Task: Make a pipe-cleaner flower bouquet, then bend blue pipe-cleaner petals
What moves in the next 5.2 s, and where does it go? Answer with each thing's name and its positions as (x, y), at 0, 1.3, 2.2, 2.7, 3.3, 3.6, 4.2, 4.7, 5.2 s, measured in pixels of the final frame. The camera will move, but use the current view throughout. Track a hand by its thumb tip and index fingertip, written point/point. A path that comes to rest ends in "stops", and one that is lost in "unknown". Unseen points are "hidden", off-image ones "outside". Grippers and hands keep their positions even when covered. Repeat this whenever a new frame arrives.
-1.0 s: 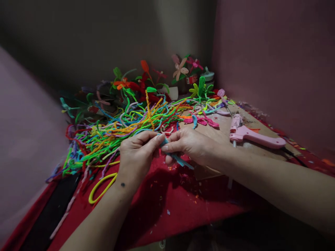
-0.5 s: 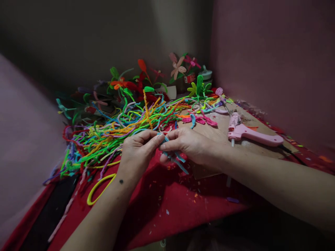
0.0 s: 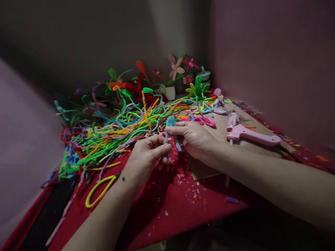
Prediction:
light blue pipe-cleaner petal: (171, 127) (164, 137) (163, 128) (160, 131) (166, 133) (164, 134) (166, 132) (168, 135) (165, 138)
left hand: (173, 146)/(169, 149) (169, 141)/(164, 146) (162, 140)/(160, 136) (160, 137)/(160, 133) (164, 138)/(165, 142) (168, 143)/(161, 145) (173, 144)/(168, 137) (176, 152)/(172, 145) (173, 155)/(173, 150)
right hand: (165, 130)/(169, 131) (166, 144)/(157, 145) (166, 134)/(168, 136) (165, 141)/(167, 144) (165, 139)/(171, 141) (165, 143)/(174, 143) (167, 135)/(171, 136) (168, 137)/(171, 134) (163, 133)/(168, 135)

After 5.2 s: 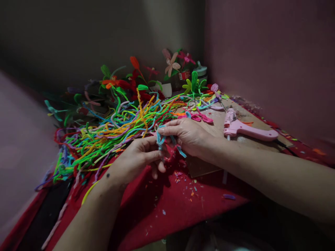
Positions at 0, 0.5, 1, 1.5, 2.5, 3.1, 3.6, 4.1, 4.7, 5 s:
light blue pipe-cleaner petal: (161, 136) (161, 133) (152, 127) (155, 129) (155, 129) (161, 134) (159, 128) (155, 133) (155, 139) (157, 142)
left hand: (169, 154)/(169, 148) (163, 139)/(162, 145) (156, 136)/(154, 141) (160, 138)/(156, 135) (158, 139)/(162, 136) (166, 140)/(166, 141) (164, 139)/(164, 143) (154, 135)/(152, 136) (156, 142)/(153, 138) (157, 143)/(158, 139)
right hand: (158, 132)/(163, 133) (158, 131)/(163, 134) (158, 137)/(161, 139) (159, 133)/(163, 139) (155, 132)/(162, 131) (156, 125)/(164, 130) (154, 134)/(160, 138) (150, 140)/(158, 148) (149, 149)/(159, 155) (155, 152)/(165, 157)

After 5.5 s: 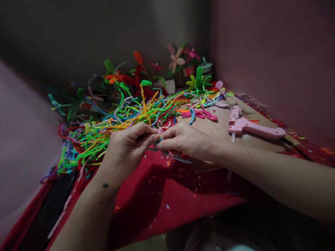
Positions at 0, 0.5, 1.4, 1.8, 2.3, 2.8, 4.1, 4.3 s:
light blue pipe-cleaner petal: (159, 142) (160, 139) (160, 142) (159, 143) (161, 144) (161, 144) (160, 137) (163, 129)
left hand: (159, 138)/(157, 140) (160, 134)/(157, 141) (154, 132)/(155, 132) (155, 133)/(156, 133) (156, 134)/(158, 133) (157, 135)/(158, 135) (155, 129)/(157, 137) (162, 135)/(160, 143)
right hand: (156, 147)/(166, 154) (155, 147)/(164, 151) (158, 136)/(159, 143) (158, 141)/(158, 143) (160, 145)/(159, 146) (159, 145)/(162, 145) (157, 142)/(169, 145) (159, 132)/(170, 138)

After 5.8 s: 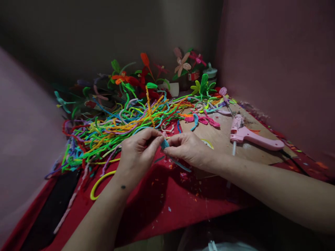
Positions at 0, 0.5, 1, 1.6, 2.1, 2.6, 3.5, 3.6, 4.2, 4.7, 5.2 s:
light blue pipe-cleaner petal: (166, 146) (166, 149) (172, 137) (176, 129) (171, 131) (170, 134) (172, 130) (172, 131) stops
left hand: (162, 139)/(163, 141) (161, 142)/(162, 146) (167, 143)/(165, 149) (182, 143)/(176, 148) (175, 138)/(172, 140) (172, 142)/(169, 150) (170, 138)/(170, 136) (170, 138)/(170, 136) (171, 140)/(169, 139) (169, 144)/(173, 142) (168, 144)/(169, 150)
right hand: (166, 152)/(169, 156) (169, 155)/(174, 159) (166, 140)/(175, 144) (170, 130)/(175, 137) (172, 127)/(173, 136) (171, 132)/(173, 141) (170, 133)/(174, 139) (171, 133)/(176, 139) (171, 136)/(174, 140) (171, 138)/(177, 139) (171, 138)/(178, 143)

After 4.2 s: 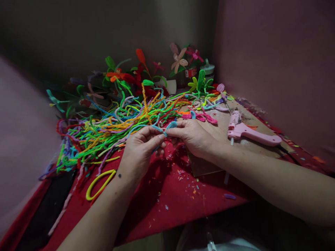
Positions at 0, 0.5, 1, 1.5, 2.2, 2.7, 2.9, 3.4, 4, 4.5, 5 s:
light blue pipe-cleaner petal: (169, 129) (171, 129) (170, 130) (167, 132) (169, 126) (172, 126) (170, 127) (169, 116) (191, 118) stops
left hand: (166, 137)/(165, 136) (165, 142)/(169, 139) (165, 142)/(165, 148) (163, 136)/(170, 144) (162, 140)/(164, 141) (169, 143)/(168, 150) (168, 143)/(166, 153) (168, 129)/(166, 135) (180, 115)/(176, 119) (135, 123)/(135, 125) (138, 127)/(138, 130)
right hand: (167, 133)/(170, 138) (167, 135)/(173, 136) (167, 135)/(174, 140) (167, 136)/(170, 141) (169, 122)/(173, 132) (168, 128)/(170, 131) (168, 123)/(176, 134) (157, 166)/(162, 164) (151, 173)/(162, 167) (155, 180)/(166, 180) (155, 180)/(167, 180)

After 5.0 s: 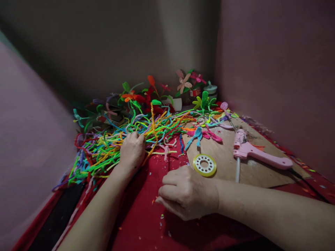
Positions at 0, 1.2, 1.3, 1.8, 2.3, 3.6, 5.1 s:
long light blue pipe cleaner: (140, 134) (132, 137) (130, 139) (115, 142) (76, 125) (162, 150) (152, 147)
left hand: (147, 142)/(146, 145) (117, 150)/(122, 153) (115, 150)/(122, 151) (72, 151)/(82, 148) (25, 147)/(32, 141) (144, 144)/(141, 138) (171, 156)/(168, 151)
right hand: (160, 200)/(171, 201) (150, 165)/(134, 159) (146, 160)/(129, 152) (155, 145)/(142, 130) (154, 142)/(147, 133) (173, 142)/(172, 142) (167, 159)/(170, 166)

